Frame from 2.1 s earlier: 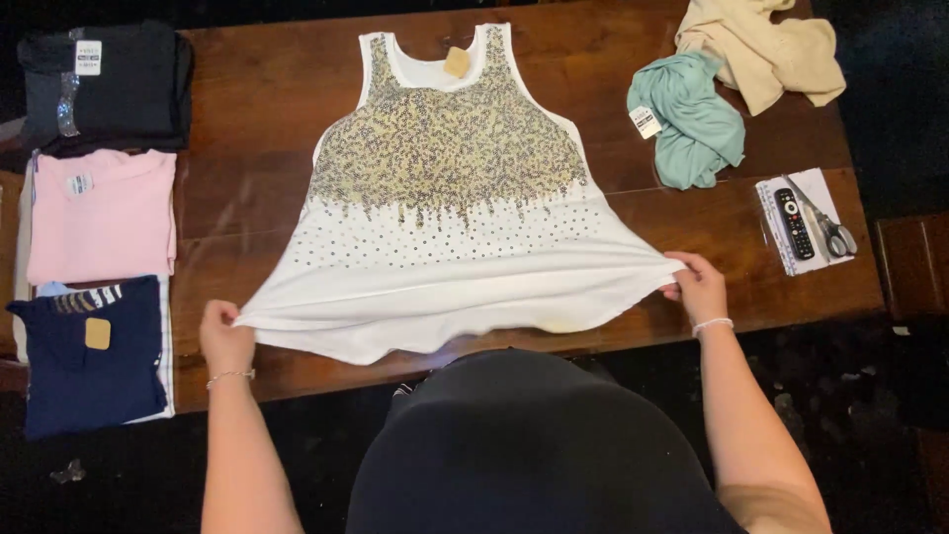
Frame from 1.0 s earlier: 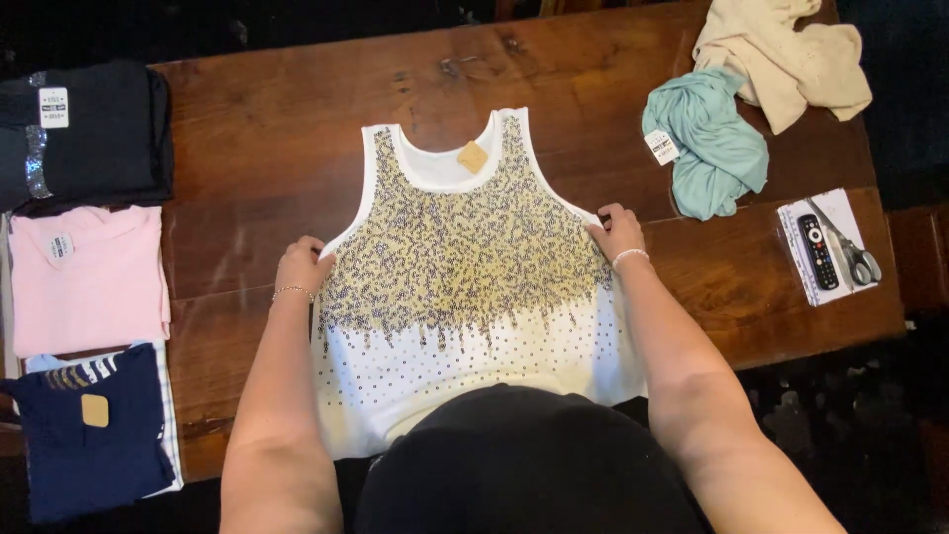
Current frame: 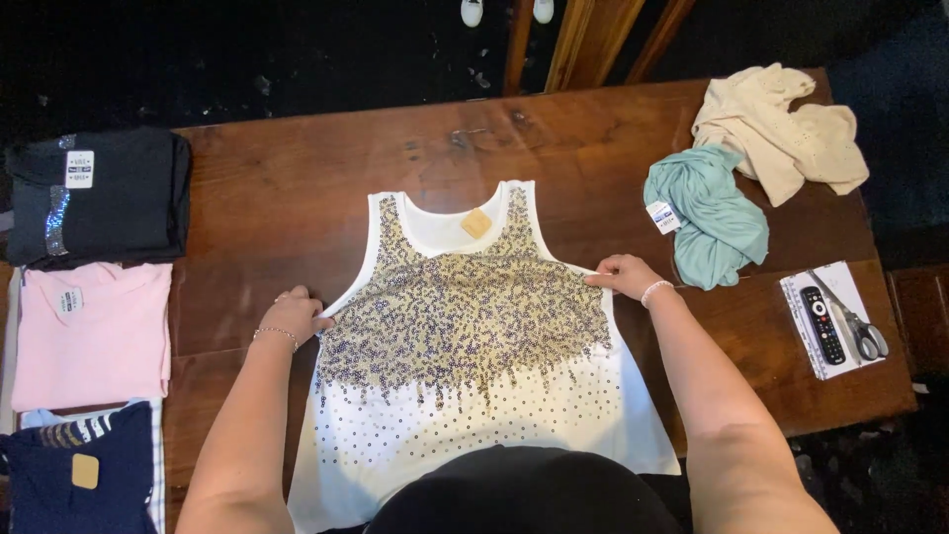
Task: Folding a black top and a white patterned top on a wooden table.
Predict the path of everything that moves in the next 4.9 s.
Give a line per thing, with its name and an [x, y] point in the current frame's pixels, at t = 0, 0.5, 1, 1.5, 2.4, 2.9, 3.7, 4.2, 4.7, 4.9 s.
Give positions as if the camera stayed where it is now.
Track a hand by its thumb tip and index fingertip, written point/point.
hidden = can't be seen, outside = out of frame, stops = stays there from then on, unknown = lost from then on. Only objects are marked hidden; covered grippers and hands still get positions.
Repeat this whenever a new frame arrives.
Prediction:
white tank top with gold sequin pattern: [467, 356] [471, 363] [465, 453] [496, 494] outside [562, 533] outside outside [516, 531] [522, 524]
left hand: [331, 322]/[320, 319] [307, 311]/[306, 315] [212, 444]/[205, 443] [365, 528]/[388, 510] [275, 509]/[297, 480] [409, 471]/[432, 464] [395, 528]/[376, 528] outside outside outside
right hand: [587, 282]/[598, 282] [615, 265]/[621, 278] [701, 383]/[722, 395] [617, 481]/[591, 473] outside/[701, 498] [719, 449]/[693, 411] [738, 423]/[746, 427] [799, 499]/[738, 456] [650, 514]/[646, 515] [661, 477]/[633, 461]

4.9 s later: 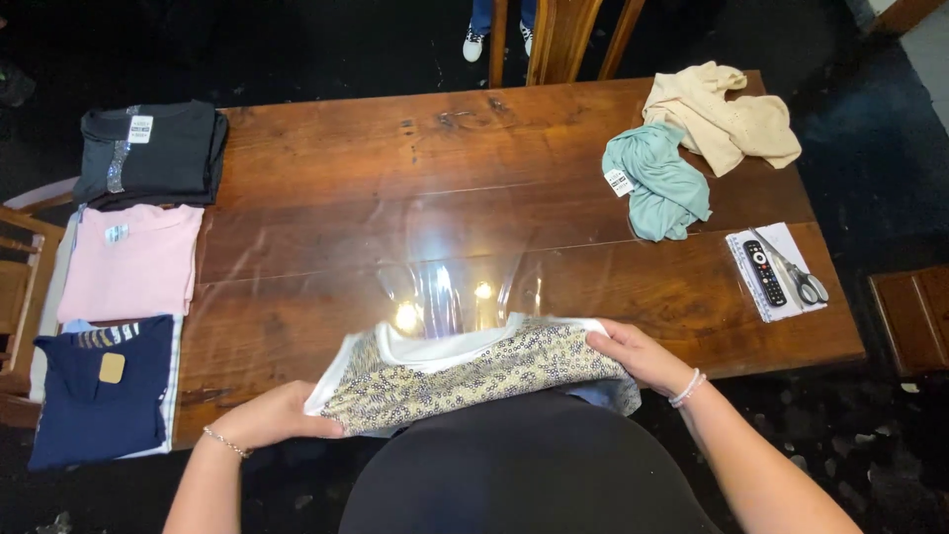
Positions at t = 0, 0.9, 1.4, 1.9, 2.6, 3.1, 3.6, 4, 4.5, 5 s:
white tank top with gold sequin pattern: [472, 378] [466, 335] [483, 304] [708, 213] [546, 229] [508, 237] [509, 238] [484, 218] [436, 238] [420, 247]
left hand: [342, 427]/[343, 418] [234, 339]/[243, 341] [299, 157]/[294, 180] [521, 57]/[507, 62] [446, 118]/[451, 118] [401, 172]/[403, 169] [461, 194]/[470, 194] [357, 180]/[360, 182] [283, 210]/[287, 207] [270, 243]/[264, 216]
right hand: [587, 339]/[569, 339] [691, 289]/[678, 303] [726, 301]/[708, 313] outside/[944, 243] [470, 323]/[467, 311] [412, 338]/[415, 334] [458, 309]/[481, 299] [379, 313]/[393, 310] [290, 341]/[297, 334] [275, 370]/[258, 348]

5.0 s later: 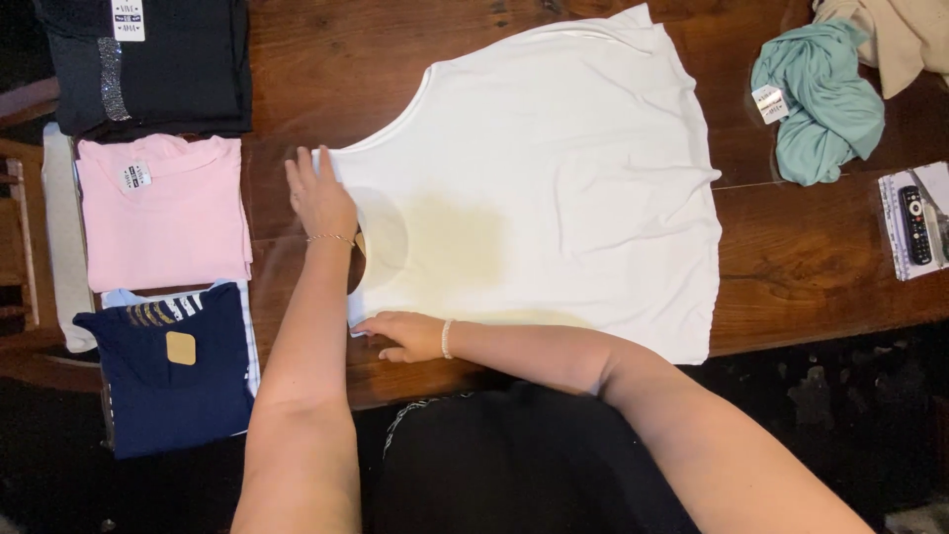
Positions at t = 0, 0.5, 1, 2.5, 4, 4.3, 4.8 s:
white tank top with gold sequin pattern: [534, 200] [535, 194] [537, 209] [543, 219] [548, 212] [548, 212] [537, 206]
left hand: [341, 190]/[331, 155] [455, 309]/[430, 280] [521, 361]/[513, 343] [501, 373]/[503, 372] [573, 191]/[560, 153] [487, 115]/[465, 87] [444, 89]/[442, 77]
right hand: [383, 353]/[359, 328] [670, 300]/[687, 284] [683, 326]/[702, 325] [724, 348]/[716, 338] [584, 195]/[600, 143] [660, 82]/[682, 56] [641, 43]/[660, 28]

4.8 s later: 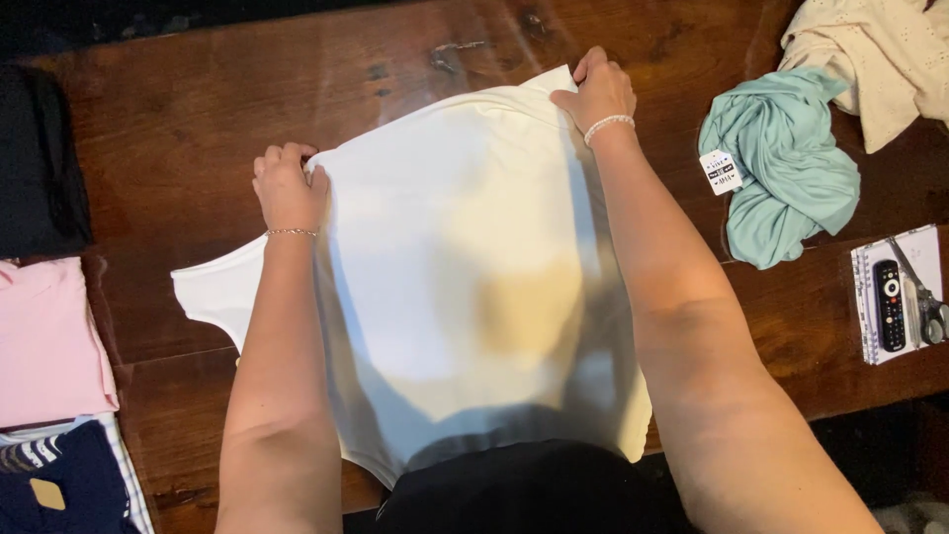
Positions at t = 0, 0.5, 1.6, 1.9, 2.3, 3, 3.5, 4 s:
white tank top with gold sequin pattern: [452, 282] [448, 276] [442, 286] [445, 316] [457, 330] [461, 338] stops
left hand: [315, 170]/[311, 156] [308, 167]/[299, 159] [302, 188]/[301, 183] [326, 272]/[326, 261] [336, 306]/[335, 295] [340, 349]/[347, 331] [215, 278]/[212, 270] [177, 312]/[191, 316]
right hand: [556, 99]/[577, 82] [575, 50]/[567, 47] [568, 48]/[558, 35] [605, 225]/[615, 231] [631, 271]/[648, 271] [613, 341]/[629, 338] [609, 339]/[626, 333] [613, 346]/[634, 335]

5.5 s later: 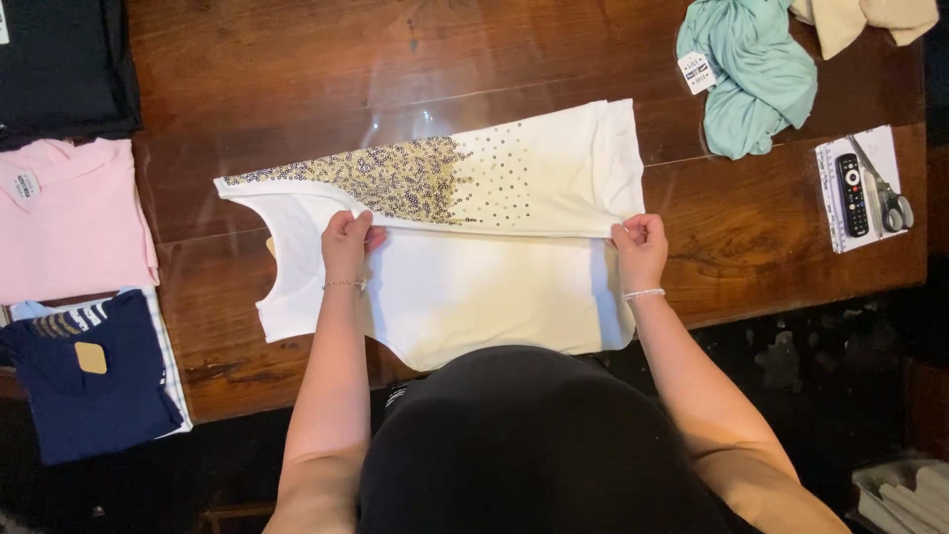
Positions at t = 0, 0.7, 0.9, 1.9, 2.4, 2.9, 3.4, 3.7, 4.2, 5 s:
left hand: [369, 215]/[365, 224] [377, 238]/[378, 235] [355, 229]/[350, 219] [225, 183]/[207, 169] [405, 260]/[403, 249] [387, 248]/[387, 245] [375, 250]/[368, 241] [371, 254]/[363, 244] [384, 291]/[363, 262] [375, 300]/[348, 271]
right hand: [614, 228]/[626, 224] [608, 249]/[600, 241] [595, 259]/[597, 238] [601, 249]/[593, 244] [598, 236]/[594, 230] [604, 177]/[603, 160] [595, 181]/[610, 158] [608, 173]/[611, 158] [617, 129]/[622, 113] [625, 148]/[644, 129]

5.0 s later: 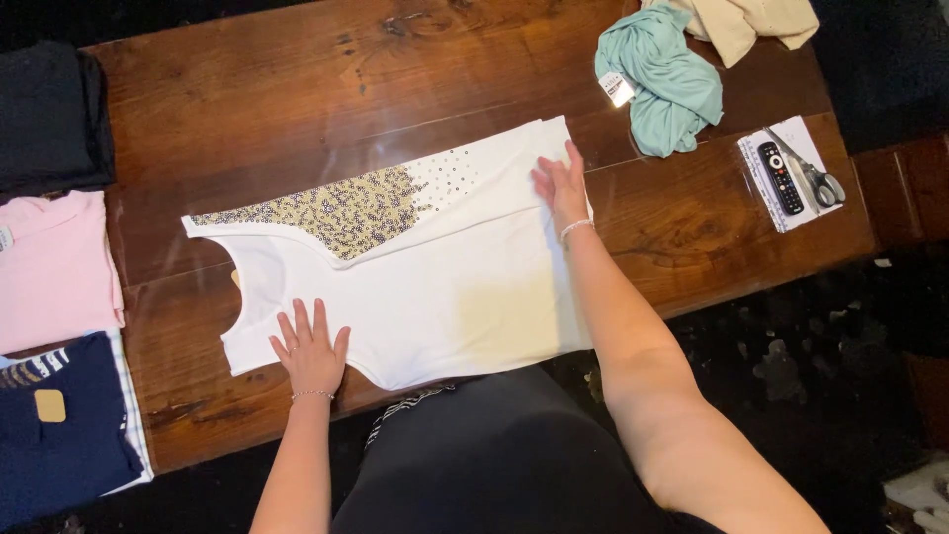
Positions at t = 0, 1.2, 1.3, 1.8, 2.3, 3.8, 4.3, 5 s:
white tank top with gold sequin pattern: [408, 267] [418, 271] [416, 273] [422, 272] [419, 268] [392, 228] stops
left hand: [346, 325]/[318, 301] [251, 354]/[234, 353] [241, 359]/[230, 359] [370, 360]/[356, 362] [397, 376]/[404, 357] [338, 233]/[334, 224] [250, 345]/[247, 330] [218, 338]/[213, 335]
right hand: [565, 161]/[580, 145] [579, 347]/[586, 349] [584, 348]/[590, 350] [589, 346]/[607, 354] [586, 352]/[598, 335] [530, 133]/[531, 130] [527, 137]/[530, 139] [523, 131]/[521, 129]

